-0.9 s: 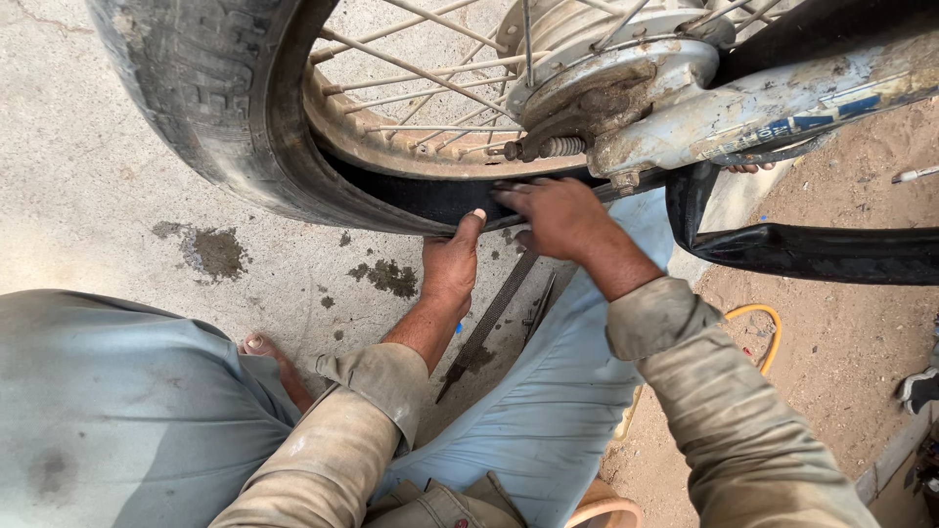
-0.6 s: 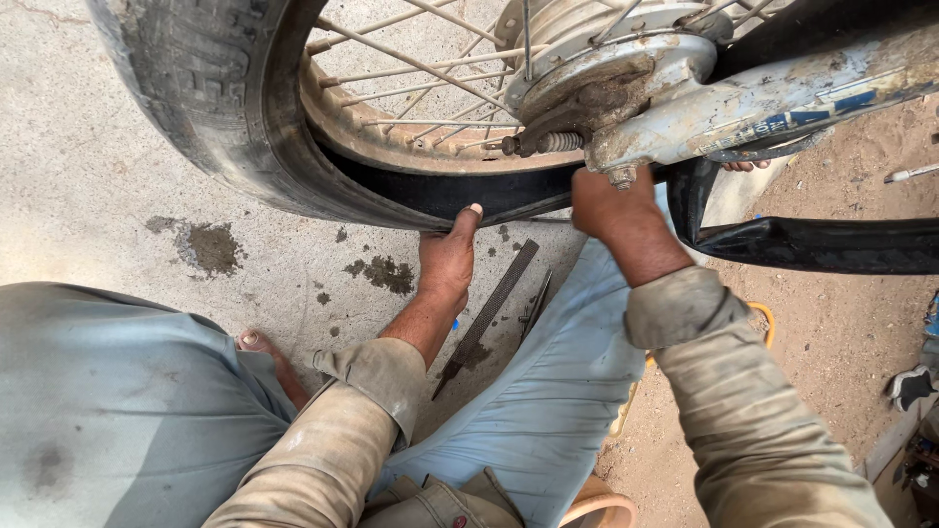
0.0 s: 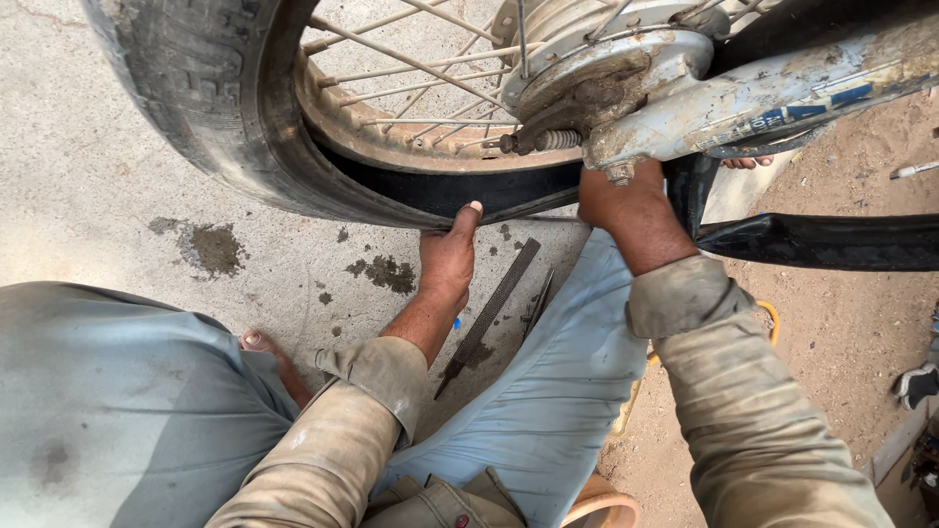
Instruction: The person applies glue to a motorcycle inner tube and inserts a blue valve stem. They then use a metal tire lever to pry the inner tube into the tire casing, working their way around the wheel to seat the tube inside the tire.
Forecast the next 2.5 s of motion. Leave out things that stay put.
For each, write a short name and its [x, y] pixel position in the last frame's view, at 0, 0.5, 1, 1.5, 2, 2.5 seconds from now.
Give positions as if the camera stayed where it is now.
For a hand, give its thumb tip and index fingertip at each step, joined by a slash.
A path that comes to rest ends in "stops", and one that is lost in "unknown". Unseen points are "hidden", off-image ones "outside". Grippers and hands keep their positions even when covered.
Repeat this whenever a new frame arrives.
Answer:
black motorcycle tire on spoked wheel: [298, 164] [308, 163] [321, 164] [359, 181] stops
left hand: [477, 208]/[459, 203] [479, 207]/[462, 205] [480, 217]/[465, 213] [531, 207]/[533, 222] [541, 220]/[545, 219] [536, 221]/[547, 220]
right hand: [582, 200]/[586, 169] [541, 229]/[538, 189] [612, 210]/[610, 211] [623, 224]/[619, 223] [584, 239]/[600, 218] [494, 192]/[512, 211]

